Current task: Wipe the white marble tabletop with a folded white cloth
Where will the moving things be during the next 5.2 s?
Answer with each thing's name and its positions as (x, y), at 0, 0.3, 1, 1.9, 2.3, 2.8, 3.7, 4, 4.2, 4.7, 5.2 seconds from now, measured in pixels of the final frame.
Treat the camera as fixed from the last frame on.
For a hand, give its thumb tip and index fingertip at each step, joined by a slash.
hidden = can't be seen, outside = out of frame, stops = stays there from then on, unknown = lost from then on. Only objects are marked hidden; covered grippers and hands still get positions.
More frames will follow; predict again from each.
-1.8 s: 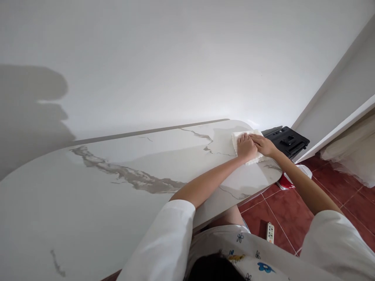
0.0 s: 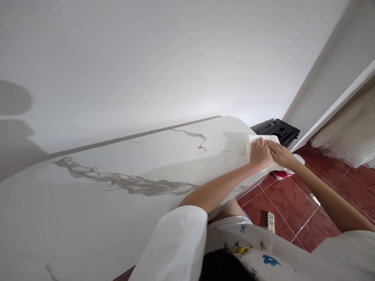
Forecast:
folded white cloth: (265, 153) (261, 169) (166, 212) outside (19, 186) (49, 181) outside (51, 228) (51, 199) (64, 165) (90, 173)
left hand: (269, 150)/(264, 141) (263, 166)/(263, 154) (161, 206)/(169, 181) outside (3, 182)/(22, 167) (42, 177)/(58, 159) outside (33, 230)/(34, 206) (31, 195)/(40, 179) (54, 158)/(65, 149) (78, 171)/(89, 157)
right hand: (268, 149)/(260, 143) (294, 200)/(281, 185) unknown

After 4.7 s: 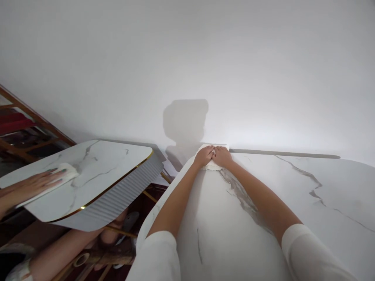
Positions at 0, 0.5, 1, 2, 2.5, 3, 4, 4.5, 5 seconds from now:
folded white cloth: (213, 157) (223, 168) (201, 221) (220, 175) (225, 156) (241, 163) (228, 255) (244, 202) (231, 163)
left hand: (212, 152)/(215, 147) (219, 165)/(224, 157) (199, 213)/(208, 194) (221, 170)/(221, 162) (225, 153)/(227, 147) (241, 161)/(243, 153) (229, 245)/(231, 215) (241, 195)/(243, 181) (230, 159)/(232, 153)
right hand: (214, 153)/(214, 149) (220, 168)/(224, 157) (197, 221)/(205, 196) (223, 172)/(221, 162) (228, 154)/(227, 147) (243, 163)/(243, 153) (235, 254)/(231, 220) (249, 200)/(243, 183) (233, 159)/(234, 153)

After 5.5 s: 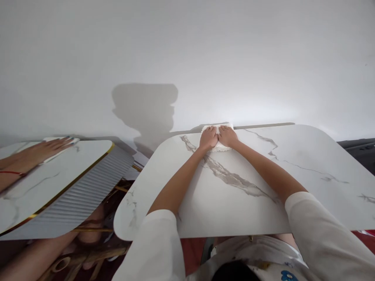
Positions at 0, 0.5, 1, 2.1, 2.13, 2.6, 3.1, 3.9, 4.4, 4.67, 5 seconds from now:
folded white cloth: (217, 137) (220, 154) (209, 192) (219, 144) (219, 143) (230, 134) (239, 143) (242, 207) (249, 164) (238, 146) (237, 135)
left hand: (216, 134)/(217, 128) (218, 151)/(219, 142) (207, 188)/(207, 172) (218, 140)/(220, 134) (218, 139)/(219, 133) (228, 130)/(230, 127) (237, 141)/(238, 134) (239, 201)/(237, 179) (248, 161)/(246, 150) (237, 142)/(237, 136) (236, 131)/(237, 126)
right hand: (219, 133)/(219, 128) (221, 152)/(222, 142) (211, 191)/(211, 173) (221, 141)/(220, 134) (221, 140)/(219, 133) (231, 131)/(230, 127) (241, 142)/(239, 133) (245, 203)/(239, 182) (251, 161)/(246, 150) (239, 143)/(236, 135) (239, 133)/(236, 126)

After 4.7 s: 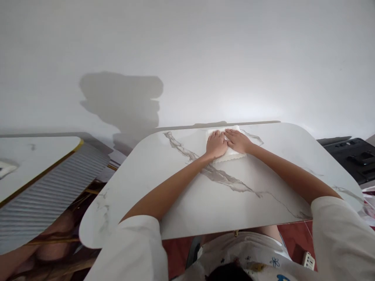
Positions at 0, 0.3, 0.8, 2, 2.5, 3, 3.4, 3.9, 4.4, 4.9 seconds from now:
folded white cloth: (226, 144) (224, 132) (238, 136) (258, 196) (247, 150) (240, 131) (250, 134) (252, 160) (267, 196) (274, 167)
left hand: (225, 139)/(224, 133) (224, 128)/(225, 123) (238, 133)/(238, 126) (256, 190)/(254, 171) (244, 145)/(244, 138) (239, 127)/(240, 124) (250, 131)/(251, 125) (253, 158)/(252, 146) (265, 193)/(264, 174) (277, 161)/(274, 150)
right hand: (227, 141)/(224, 132) (227, 130)/(224, 123) (241, 134)/(239, 126) (261, 192)/(252, 173) (249, 147)/(243, 137) (242, 129)/(239, 122) (254, 132)/(251, 125) (256, 159)/(253, 147) (272, 198)/(265, 176) (279, 163)/(272, 150)

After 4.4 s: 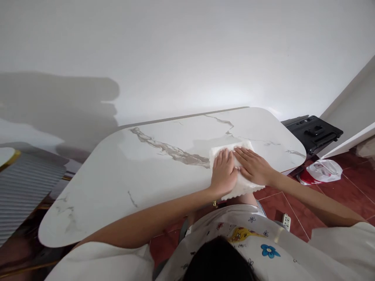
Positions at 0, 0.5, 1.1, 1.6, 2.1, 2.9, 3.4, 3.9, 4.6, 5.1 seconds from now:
folded white cloth: (234, 169) (242, 145) (222, 120) (235, 117) (238, 134) (261, 150) (241, 126) (237, 114) (259, 136) (282, 152)
left hand: (234, 167)/(232, 151) (243, 140)/(241, 132) (222, 117)/(222, 112) (235, 115)/(234, 110) (240, 131)/(238, 123) (264, 146)/(261, 136) (243, 123)/(241, 116) (240, 112)/(238, 107) (262, 134)/(259, 125) (286, 149)/(282, 138)
right hand: (238, 168)/(232, 153) (245, 141)/(240, 131) (224, 119)/(221, 112) (236, 116)/(234, 110) (241, 132)/(238, 123) (265, 147)/(260, 135) (244, 124)/(240, 117) (240, 113)/(237, 108) (263, 134)/(258, 125) (287, 151)/(281, 138)

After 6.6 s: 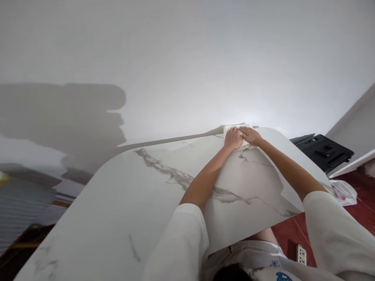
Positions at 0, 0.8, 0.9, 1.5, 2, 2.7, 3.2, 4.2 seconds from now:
folded white cloth: (239, 137) (154, 153) (136, 158) (97, 197) outside (130, 189) (141, 155) (146, 198)
left hand: (240, 135)/(239, 129) (149, 147)/(154, 140) (132, 152)/(138, 144) (87, 193)/(101, 175) outside/(66, 245) (122, 182)/(128, 169) (135, 150)/(141, 143) (138, 194)/(147, 177)
right hand: (242, 134)/(238, 128) (150, 152)/(153, 144) (132, 156)/(138, 147) (84, 201)/(100, 178) outside/(63, 258) (126, 187)/(126, 173) (138, 152)/(138, 145) (138, 202)/(148, 179)

